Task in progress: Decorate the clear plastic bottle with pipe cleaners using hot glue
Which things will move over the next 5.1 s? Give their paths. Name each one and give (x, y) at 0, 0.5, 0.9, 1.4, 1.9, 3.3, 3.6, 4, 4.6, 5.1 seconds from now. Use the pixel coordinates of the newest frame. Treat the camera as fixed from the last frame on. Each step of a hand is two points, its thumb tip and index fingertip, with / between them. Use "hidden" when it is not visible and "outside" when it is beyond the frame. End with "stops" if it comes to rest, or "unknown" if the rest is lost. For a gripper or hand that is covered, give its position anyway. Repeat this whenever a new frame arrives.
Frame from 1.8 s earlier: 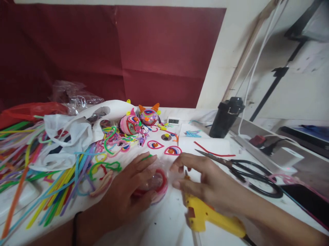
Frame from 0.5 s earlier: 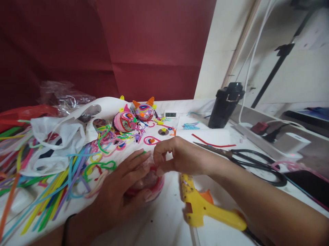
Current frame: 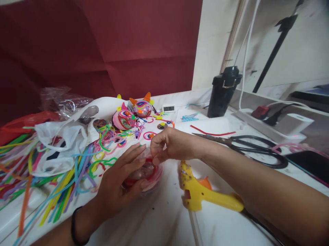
left hand: (144, 179)/(148, 162) (142, 179)/(147, 161) (139, 180)/(146, 162) (137, 178)/(144, 160) (137, 181)/(143, 162) stops

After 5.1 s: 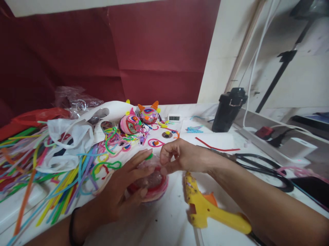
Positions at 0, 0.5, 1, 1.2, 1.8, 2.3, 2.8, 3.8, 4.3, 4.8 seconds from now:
left hand: (143, 188)/(154, 170) (143, 188)/(153, 169) (142, 188)/(153, 169) (142, 189)/(153, 169) (140, 187)/(153, 170) (142, 187)/(155, 169) (143, 188)/(155, 167) (147, 191)/(145, 164) (145, 188)/(146, 164) (138, 181)/(147, 164)
right hand: (160, 175)/(165, 167) (161, 174)/(165, 166) (161, 174)/(165, 166) (161, 174)/(166, 166) (162, 175)/(165, 166) (160, 175)/(166, 167) (160, 172)/(164, 167) (155, 192)/(152, 174) (165, 188)/(157, 169) (169, 183)/(160, 165)

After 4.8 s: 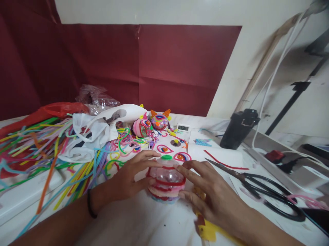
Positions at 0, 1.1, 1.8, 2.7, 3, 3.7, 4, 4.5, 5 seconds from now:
clear round plastic bottle with green cap and red pipe cleaner trim: (166, 179) (165, 177) (173, 179) (174, 177) (174, 176) (174, 176) (173, 176) (173, 176) (173, 178)
left hand: (156, 181)/(165, 167) (154, 176)/(158, 163) (161, 179)/(165, 163) (159, 180)/(164, 170) (160, 180)/(166, 170) (160, 182)/(167, 171) (160, 182)/(167, 173) (160, 183)/(166, 172) (158, 182)/(163, 167)
right hand: (183, 188)/(175, 170) (182, 186)/(174, 166) (193, 182)/(180, 166) (195, 182)/(182, 166) (191, 175)/(182, 171) (183, 168)/(182, 178) (182, 169)/(184, 178) (186, 167)/(182, 174) (217, 187)/(210, 187)

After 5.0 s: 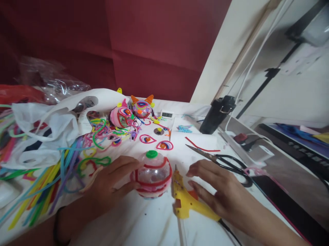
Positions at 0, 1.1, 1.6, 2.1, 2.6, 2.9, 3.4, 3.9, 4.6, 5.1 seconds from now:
yellow hot glue gun: (188, 202) hidden (216, 186) (203, 184) (194, 182) (191, 187) (192, 189) stops

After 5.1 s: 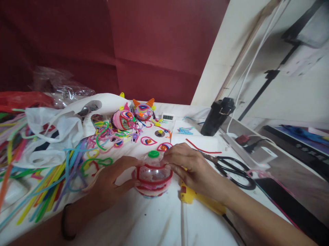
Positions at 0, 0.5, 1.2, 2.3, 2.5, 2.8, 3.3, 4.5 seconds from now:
yellow hot glue gun: (193, 191) (190, 189) hidden (178, 157) (176, 156) (173, 155) (171, 153) (174, 155)
right hand: (168, 163)/(160, 167) (202, 199)/(193, 187) unknown

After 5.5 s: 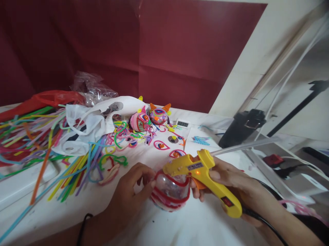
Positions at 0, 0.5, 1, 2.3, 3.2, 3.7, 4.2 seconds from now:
clear round plastic bottle with green cap and red pipe cleaner trim: (170, 187) (173, 192) (175, 202) stops
yellow hot glue gun: (201, 174) (212, 186) (218, 196) (216, 201) (221, 206) stops
left hand: (152, 181)/(154, 182) (154, 184)/(158, 187) (151, 186)/(160, 189) stops
right hand: (206, 172)/(192, 168) (218, 185)/(202, 182) (226, 199)/(213, 195) (232, 209)/(211, 184) (243, 216)/(221, 187) unknown

